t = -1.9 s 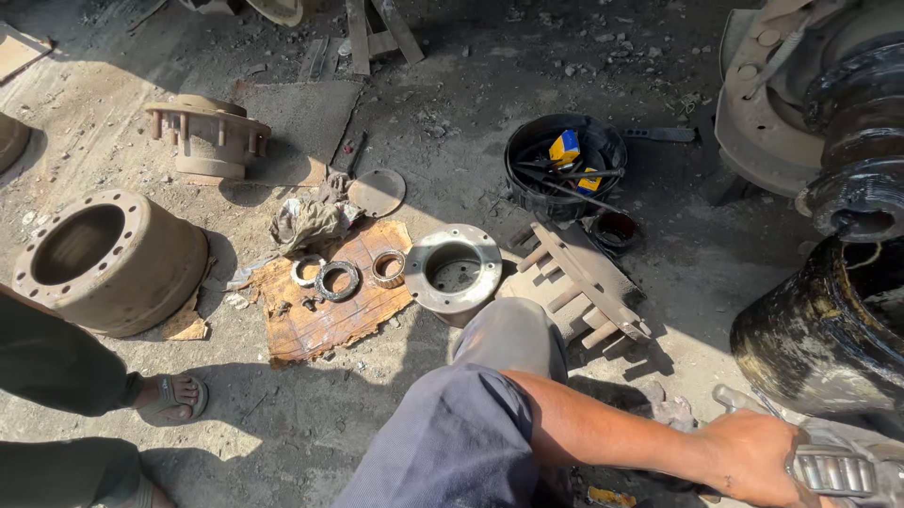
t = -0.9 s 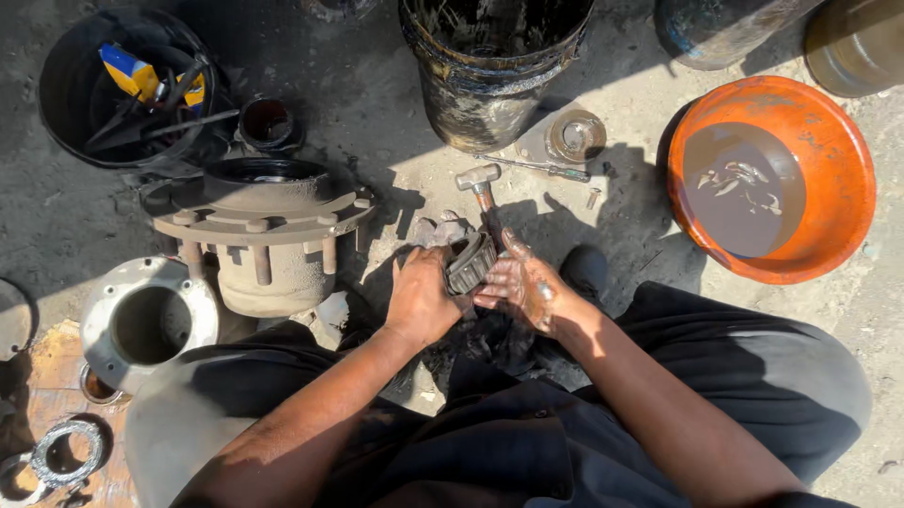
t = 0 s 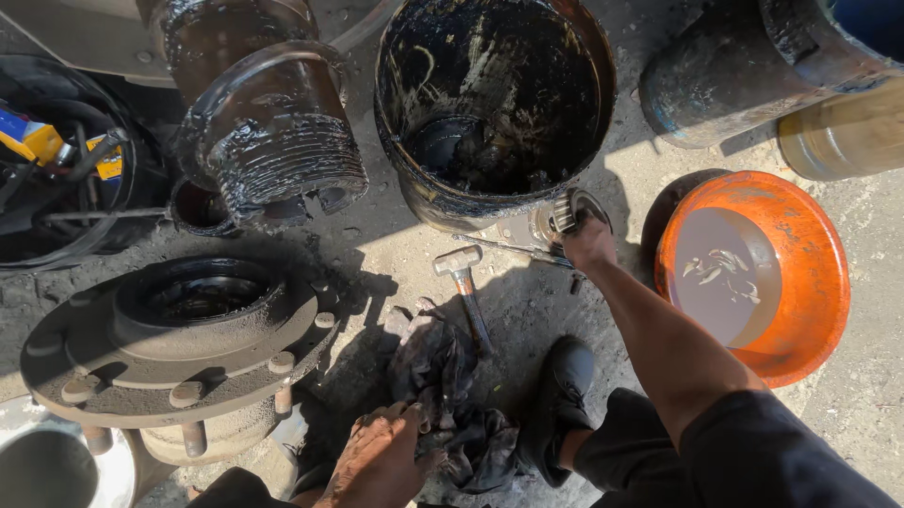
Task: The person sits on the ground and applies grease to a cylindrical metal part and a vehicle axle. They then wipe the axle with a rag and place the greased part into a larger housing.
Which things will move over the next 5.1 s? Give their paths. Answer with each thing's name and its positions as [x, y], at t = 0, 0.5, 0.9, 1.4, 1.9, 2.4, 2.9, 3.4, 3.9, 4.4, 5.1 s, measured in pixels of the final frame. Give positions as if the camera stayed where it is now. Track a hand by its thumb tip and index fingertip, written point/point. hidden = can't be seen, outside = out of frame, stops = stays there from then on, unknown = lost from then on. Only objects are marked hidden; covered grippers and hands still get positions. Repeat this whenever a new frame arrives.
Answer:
tapered roller bearing: [573, 212] [569, 211] [580, 242] [578, 233] stops
thin metal ring: [261, 96] [261, 96] [261, 96] [261, 96] [261, 96] [268, 111] [317, 192] [390, 402] [628, 322] [606, 228] [568, 215]
left hand: [441, 455]/[414, 407] [420, 443]/[394, 399] [415, 468]/[398, 435] outside/[368, 469] [289, 358]/[247, 311] [216, 175]/[198, 147] [228, 210]/[212, 204] [329, 399]/[332, 393] [383, 418]/[363, 366] [379, 372]/[348, 325] [387, 368]/[352, 323]
right hand: [567, 241]/[570, 238] [563, 234]/[569, 217] [584, 286]/[580, 272] [503, 392]/[498, 377] [471, 374]/[457, 348] [437, 77]/[405, 47] [431, 188]/[423, 177] [464, 382]/[467, 373] [681, 329]/[672, 311] [646, 238]/[640, 239] [586, 249]/[587, 251]

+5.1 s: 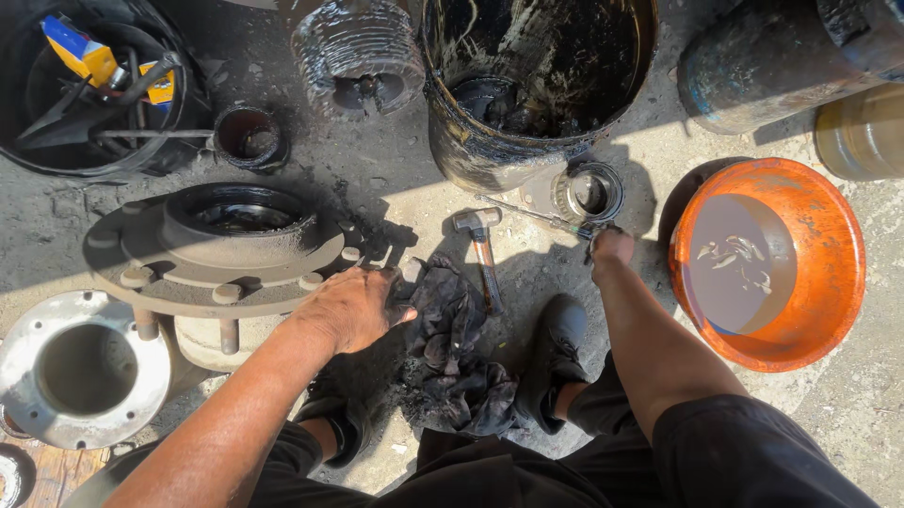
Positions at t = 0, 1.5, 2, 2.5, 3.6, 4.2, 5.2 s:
wheel hub with studs: [226, 265] [262, 289] [273, 282] [263, 306] [287, 290] [317, 311] [316, 320]
left hand: [413, 310]/[384, 272] [127, 345]/[100, 332] [189, 346]/[163, 327] [97, 318]/[89, 314] [202, 332]/[150, 325] [272, 334]/[194, 305] [262, 318]/[202, 296]
right hand: [604, 230]/[604, 232] [461, 398]/[452, 372] [403, 417]/[388, 398] [373, 306]/[369, 302] [323, 286]/[325, 268] [381, 339]/[375, 313] [354, 197]/[356, 195]

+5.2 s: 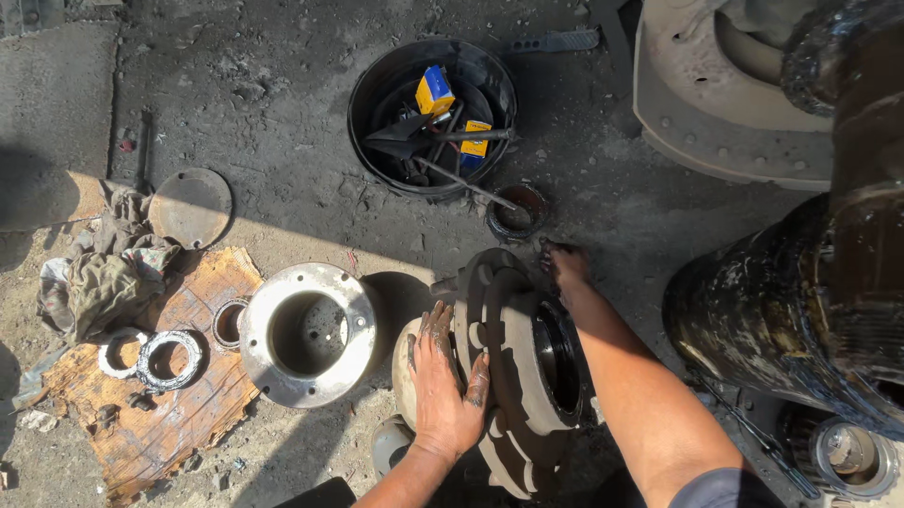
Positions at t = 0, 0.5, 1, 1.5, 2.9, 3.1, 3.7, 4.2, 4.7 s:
wheel hub with studs: [501, 370] [497, 370] [495, 369] hidden [557, 409] [495, 392] [482, 361] stops
greasy cylindrical metal sleeve: [517, 213] [519, 214] [540, 229] hidden outside outside outside outside hidden
left hand: [485, 359]/[444, 309] [488, 365]/[453, 308] [481, 368]/[444, 306] [327, 452]/[258, 409] outside/[550, 495] outside/[517, 505] outside/[560, 506] outside outside
right hand: [552, 246]/[552, 245] [538, 238]/[547, 246] [546, 247]/[539, 250] [429, 234]/[422, 243] [538, 423]/[525, 423] [588, 461]/[572, 457] outside/[614, 489] outside/[657, 499] outside

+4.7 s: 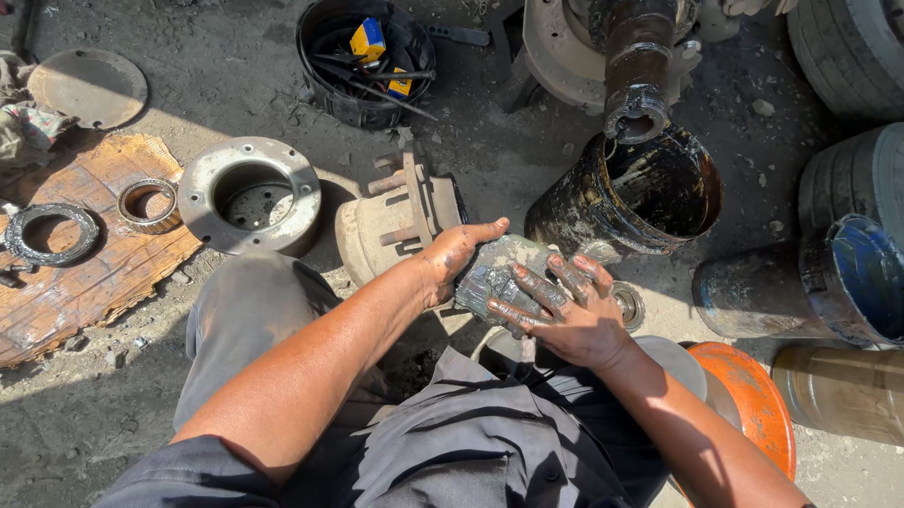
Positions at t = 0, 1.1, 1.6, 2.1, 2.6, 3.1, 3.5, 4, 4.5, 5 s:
greasy cylindrical metal sleeve: [508, 279] [505, 267] [571, 259] [593, 250] [606, 209] [548, 215] [566, 221] [570, 227] [579, 244] [584, 263]
left hand: [504, 221]/[519, 253] [496, 213]/[507, 237] [587, 209]/[583, 231] [616, 227]/[604, 237] [607, 224]/[593, 226] [552, 204]/[543, 219] [569, 210]/[562, 222] [571, 208]/[568, 223] [580, 184]/[580, 221] [586, 182]/[580, 213]
right hand: [517, 321]/[491, 304] [529, 249]/[526, 228] [594, 253]/[597, 235] [591, 258]/[571, 257] [623, 267]/[592, 263] [618, 228]/[641, 231] [604, 244]/[630, 246] [662, 250]/[657, 249] [610, 299]/[573, 275] [621, 272]/[595, 221]

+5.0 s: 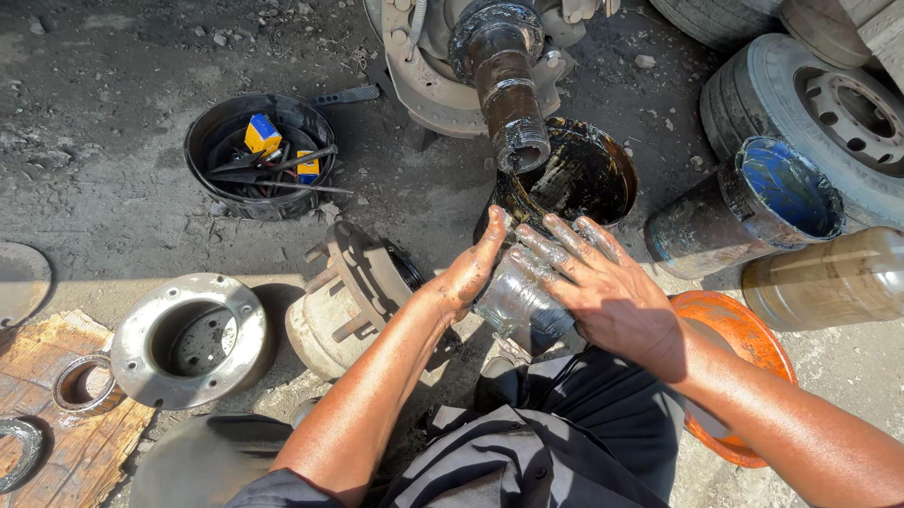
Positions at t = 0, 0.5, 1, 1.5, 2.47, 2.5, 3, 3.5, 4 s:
greasy cylindrical metal sleeve: [525, 296] [534, 307] [491, 297] [479, 276] [552, 263] [551, 264] [486, 270] [486, 271] [497, 263]
left hand: [497, 218]/[511, 234] [544, 273]/[544, 265] [482, 241]/[496, 264] [483, 216]/[501, 235] [567, 298]/[563, 279] [567, 300]/[563, 280] [492, 260]/[483, 259] [492, 257]/[486, 257] [486, 239]/[491, 248]
right hand: [560, 299]/[516, 261] [583, 299]/[534, 241] [527, 290]/[515, 260] [514, 305]/[503, 280] [579, 293]/[536, 291] [581, 294]/[539, 291] [631, 205]/[607, 235] [544, 236]/[579, 221] [560, 255]/[561, 272]

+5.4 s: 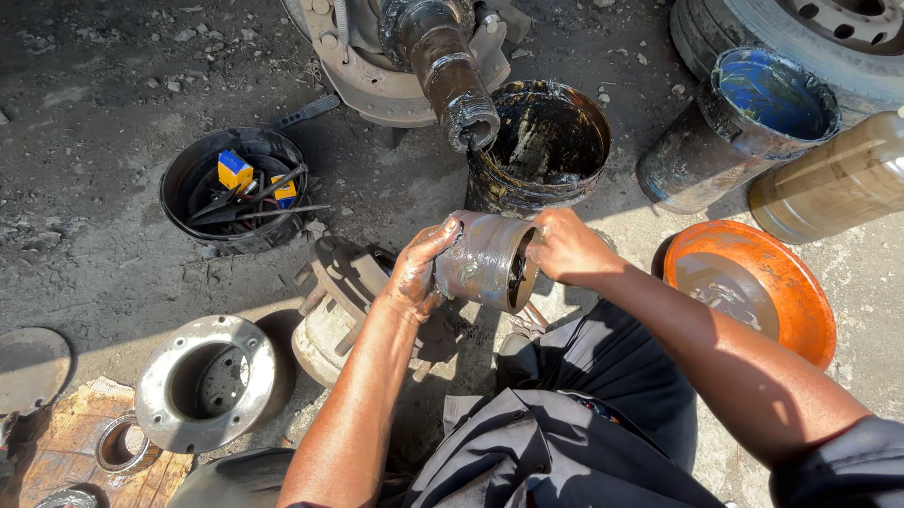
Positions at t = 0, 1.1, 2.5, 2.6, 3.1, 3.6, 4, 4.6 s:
greasy cylindrical metal sleeve: [487, 260] [484, 262] [453, 250] [453, 248] [454, 241] [457, 239] [456, 250] [502, 235]
left hand: [451, 220]/[471, 224] [462, 221]/[467, 230] [451, 236]/[439, 245] [449, 234]/[443, 244] [453, 228]/[447, 237] [450, 214]/[451, 226] [438, 220]/[449, 235] [475, 206]/[499, 226]
right hand: [531, 249]/[534, 228] [520, 259]/[515, 251] [579, 143]/[592, 134] [570, 149]/[590, 135] [551, 183]/[567, 156] [528, 214]/[539, 198] [595, 197]/[564, 205] [542, 213]/[514, 220]

